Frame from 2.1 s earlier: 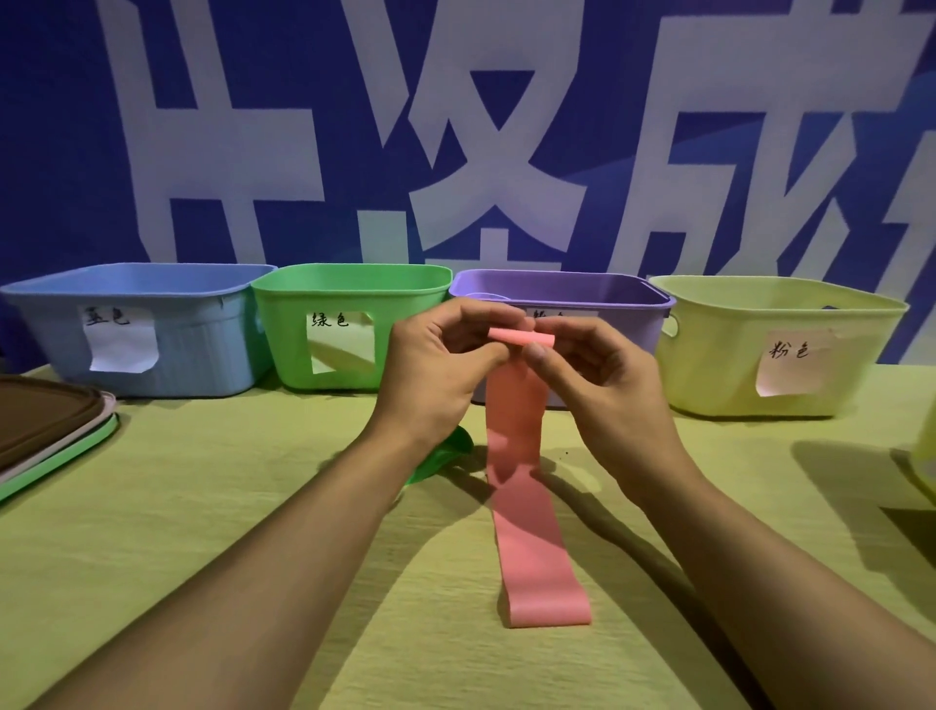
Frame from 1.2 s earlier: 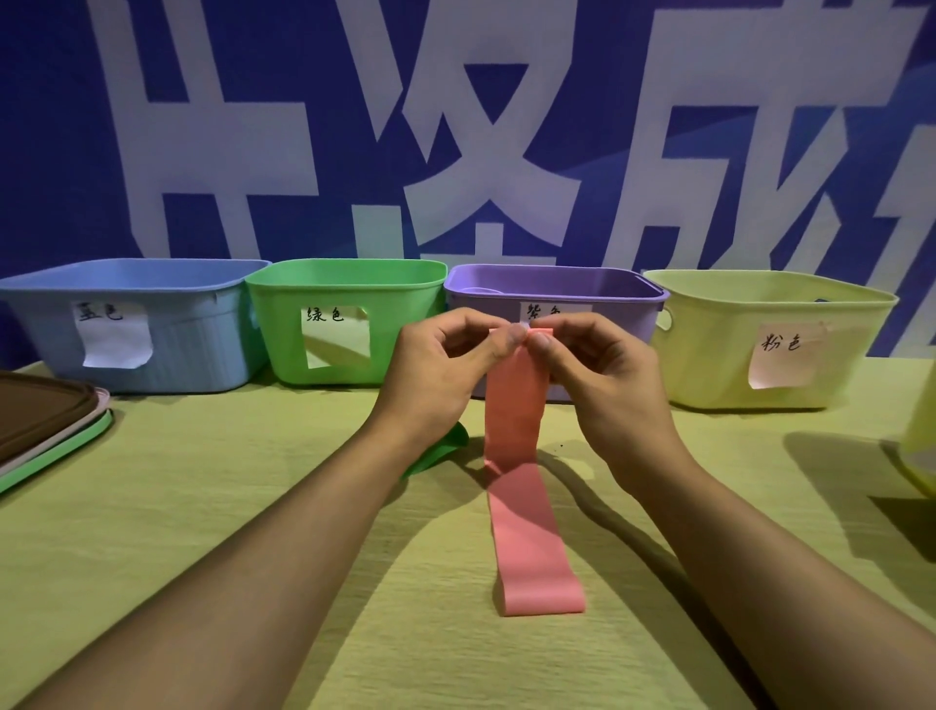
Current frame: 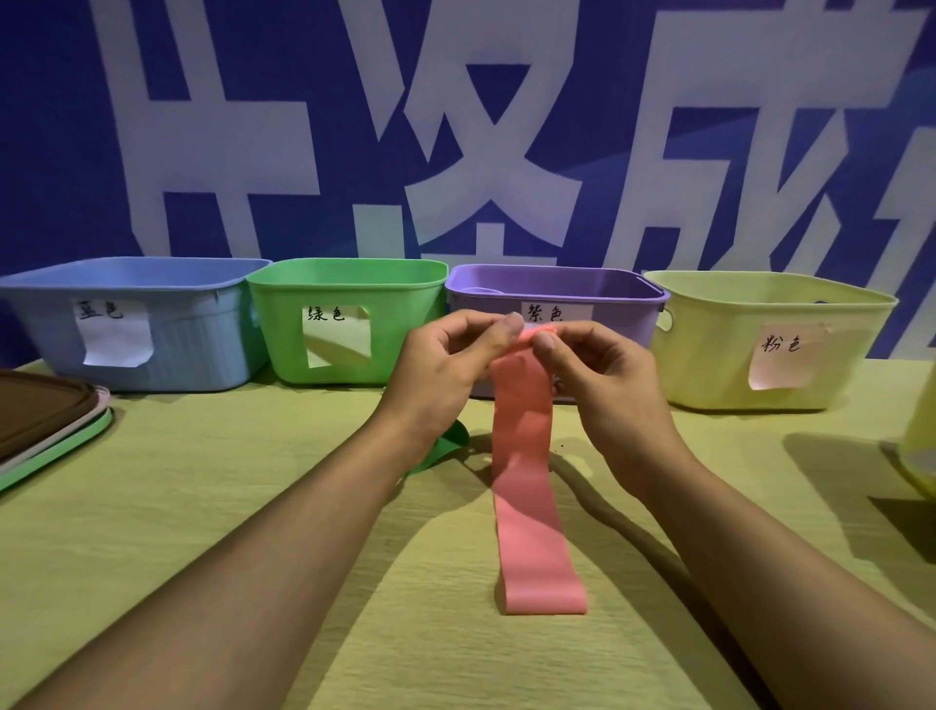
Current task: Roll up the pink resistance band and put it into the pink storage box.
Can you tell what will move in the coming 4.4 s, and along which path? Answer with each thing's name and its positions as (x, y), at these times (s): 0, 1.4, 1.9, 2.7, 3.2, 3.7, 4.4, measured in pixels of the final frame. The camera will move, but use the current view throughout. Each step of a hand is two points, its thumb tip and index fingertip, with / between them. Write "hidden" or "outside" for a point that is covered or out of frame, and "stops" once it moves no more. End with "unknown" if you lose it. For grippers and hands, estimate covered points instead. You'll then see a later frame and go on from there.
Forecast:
pink resistance band: (522, 468) (535, 479) (538, 478) (530, 479) (539, 478) (541, 466) (521, 467)
left hand: (517, 324)/(520, 330) (517, 363)/(507, 330) (517, 343)/(519, 339) (519, 347)/(519, 363) (526, 368)/(520, 363) (515, 341)/(524, 361) (526, 347)/(528, 383)
right hand: (543, 337)/(532, 330) (536, 342)/(520, 351) (545, 343)/(531, 335) (548, 360)/(526, 330) (538, 342)/(521, 365) (537, 355)/(525, 344) (525, 367)/(515, 349)

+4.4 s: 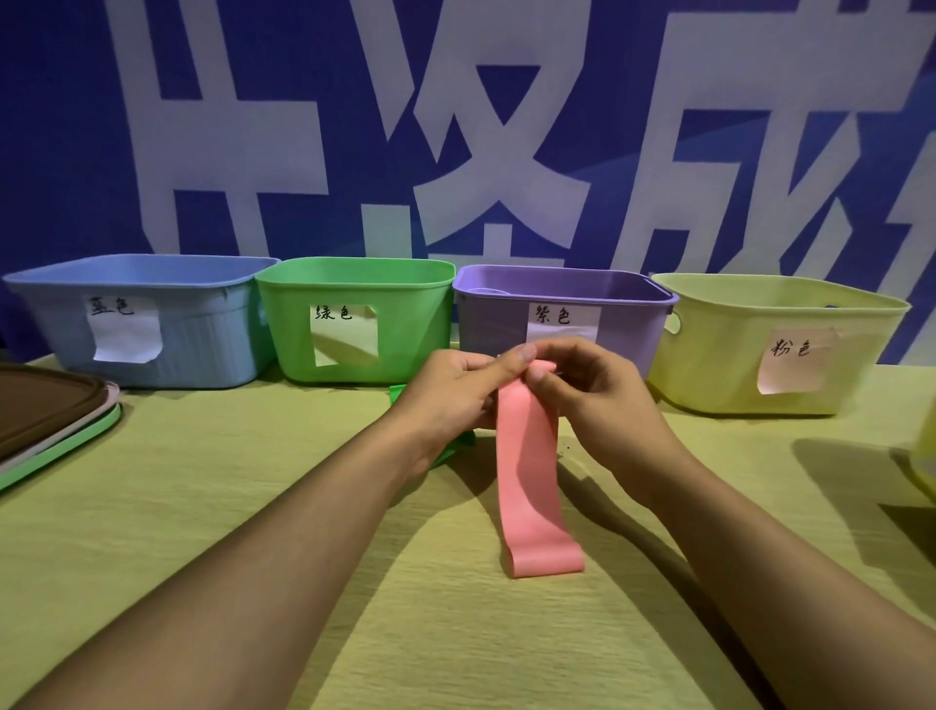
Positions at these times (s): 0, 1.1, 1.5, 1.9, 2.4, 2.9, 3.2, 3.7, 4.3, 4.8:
pink resistance band: (528, 468) (538, 445) (527, 435) (518, 422) (532, 412) (540, 414) (539, 413) (537, 403) (519, 398) (524, 399)
left hand: (534, 349)/(535, 384) (530, 337)/(531, 376) (521, 335)/(527, 384) (519, 341)/(530, 377) (522, 354)/(528, 371) (529, 368)/(530, 362) (529, 372)/(527, 356) (531, 383)/(525, 354) (522, 345)/(521, 378) (533, 358)/(526, 361)
right hand: (533, 368)/(523, 350) (539, 350)/(525, 371) (537, 359)/(525, 354) (540, 355)/(527, 354) (562, 329)/(534, 396) (559, 331)/(539, 377) (552, 338)/(534, 379) (551, 347)/(536, 367) (538, 362)/(522, 359) (559, 335)/(524, 374)

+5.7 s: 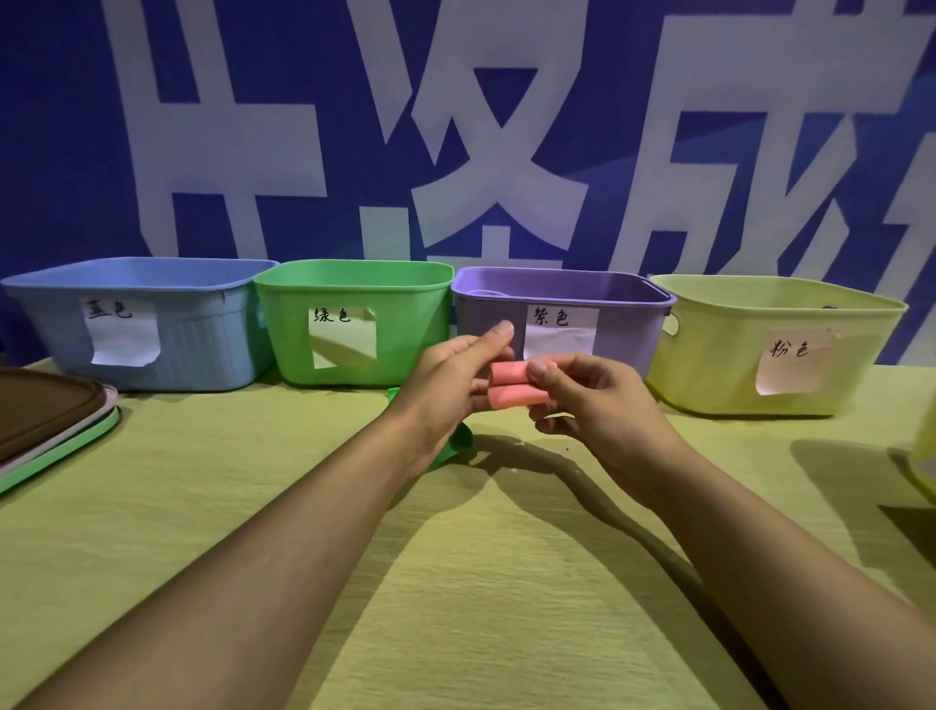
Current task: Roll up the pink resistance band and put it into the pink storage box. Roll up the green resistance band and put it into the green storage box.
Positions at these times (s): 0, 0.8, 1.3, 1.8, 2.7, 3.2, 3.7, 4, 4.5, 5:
pink resistance band: (513, 384) (511, 384) (524, 378) (518, 382) (540, 344) (653, 258) (727, 300) hidden hidden hidden
green resistance band: (453, 444) (453, 444) (453, 444) (453, 444) (453, 444) (453, 444) (453, 444) (453, 444) (453, 444) (422, 453)
left hand: (508, 330)/(517, 360) (513, 321)/(530, 408) (527, 347)/(533, 397) (545, 388)/(540, 407) (539, 350)/(540, 347) (661, 241)/(656, 248) (746, 276)/(719, 282) (740, 246)/(721, 237) (510, 335)/(504, 322) (453, 420)/(475, 405)
right hand: (535, 366)/(522, 373) (535, 368)/(516, 366) (556, 344)/(524, 377) (534, 351)/(539, 417) (553, 335)/(519, 364) (737, 328)/(669, 358) (702, 348)/(701, 353) (688, 341)/(685, 348) (584, 341)/(584, 334) (474, 426)/(474, 410)

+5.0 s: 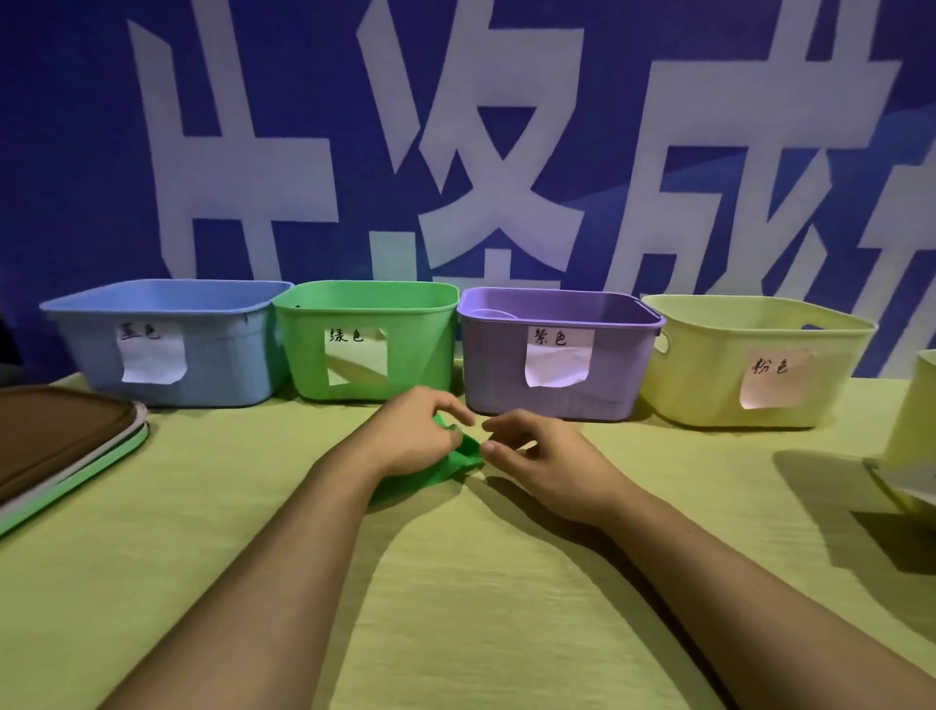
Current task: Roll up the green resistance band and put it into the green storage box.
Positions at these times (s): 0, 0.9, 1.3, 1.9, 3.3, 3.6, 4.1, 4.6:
green resistance band: (436, 466) (472, 440) (547, 444) (474, 451) (528, 496) (531, 508) stops
left hand: (460, 434)/(480, 420) (473, 406)/(470, 401) (476, 359)/(474, 418) (448, 357)/(456, 349) (501, 366)/(505, 364) (534, 394)/(542, 382) (522, 370)/(528, 384) (516, 376)/(524, 381)
right hand: (481, 440)/(479, 425) (496, 412)/(498, 417) (526, 397)/(526, 364) (482, 441)/(489, 399) (532, 508)/(579, 528) (547, 388)/(537, 355) (539, 384)/(529, 378) (547, 373)/(536, 388)

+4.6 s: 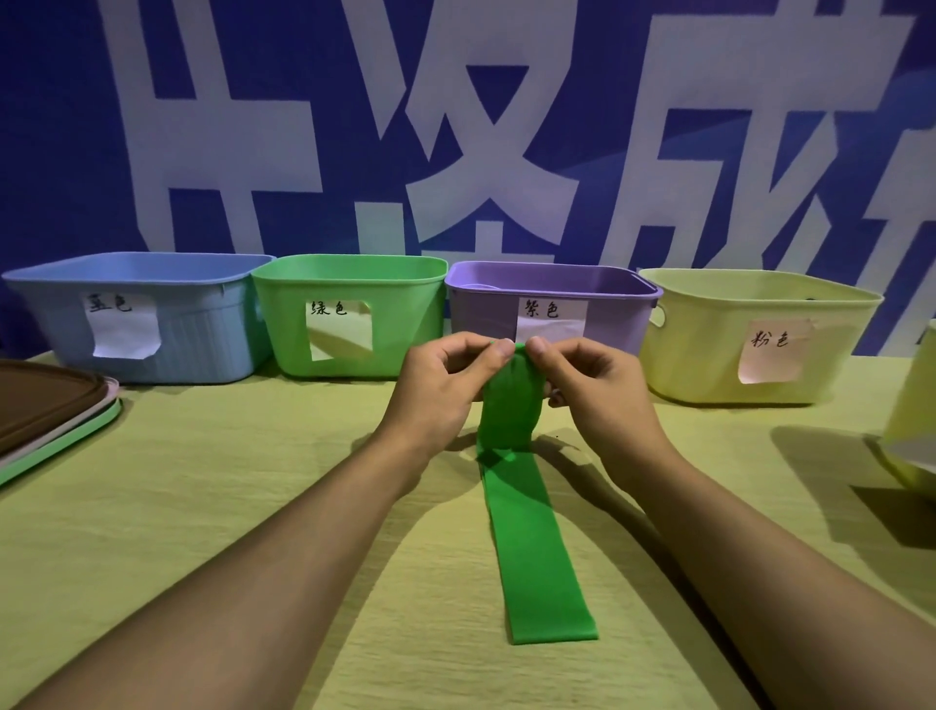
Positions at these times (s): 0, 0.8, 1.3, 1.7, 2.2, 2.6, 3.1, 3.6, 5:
green resistance band: (518, 487) (520, 495) (520, 496) (525, 499) (528, 498) (524, 499) (526, 502) (522, 498) (531, 474)
left hand: (504, 346)/(512, 352) (514, 356)/(516, 346) (516, 354)/(516, 356) (515, 365)/(516, 353) (518, 358)/(515, 355) (511, 352)/(514, 369) (521, 372)/(517, 362) (511, 348)/(513, 363) (518, 387)/(523, 371)
right hand: (536, 342)/(525, 358) (531, 360)/(525, 350) (537, 343)/(523, 347) (532, 348)/(519, 366) (527, 362)/(518, 361) (523, 367)/(514, 356) (536, 341)/(515, 383) (523, 363)/(514, 371) (534, 347)/(515, 379)

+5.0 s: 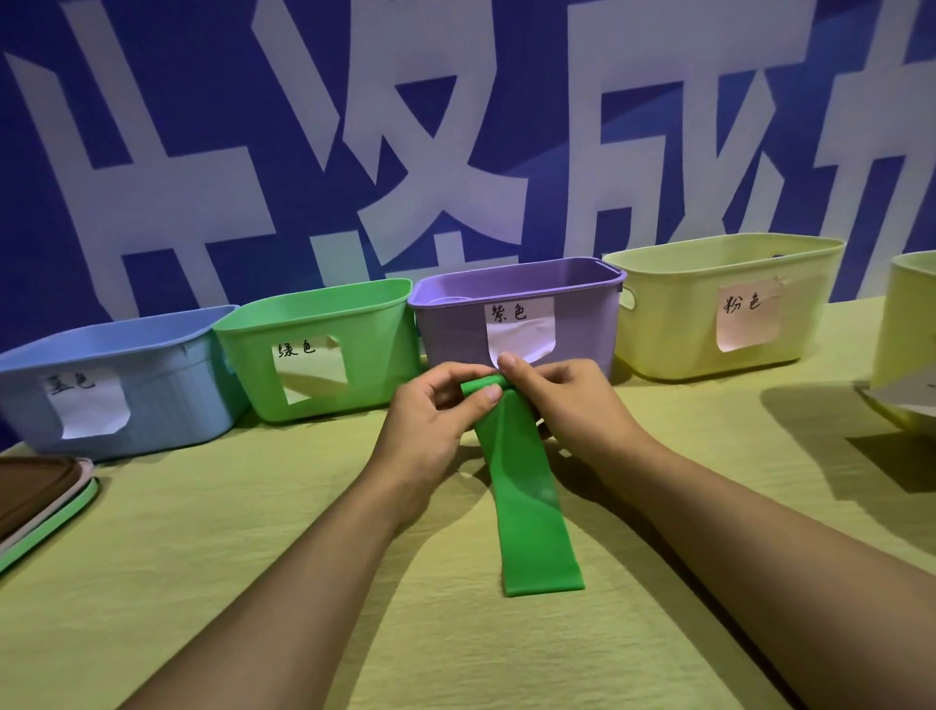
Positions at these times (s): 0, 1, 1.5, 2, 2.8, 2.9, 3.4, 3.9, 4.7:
green resistance band: (522, 483) (496, 466) (506, 467) (500, 451) (506, 451) (502, 445) (495, 438) (489, 434) (512, 422)
left hand: (495, 397)/(498, 380) (486, 362)/(496, 384) (488, 372)/(490, 387) (491, 392)/(483, 376) (492, 410)/(486, 377) (482, 395)/(481, 369) (478, 355)/(492, 406) (483, 358)/(503, 407) (501, 389)/(512, 396)
right hand: (503, 353)/(491, 388) (494, 364)/(487, 375) (503, 351)/(497, 403) (496, 370)/(495, 387) (493, 368)/(493, 403) (495, 373)/(491, 397) (489, 393)/(479, 377) (484, 396)/(474, 371) (500, 351)/(514, 401)

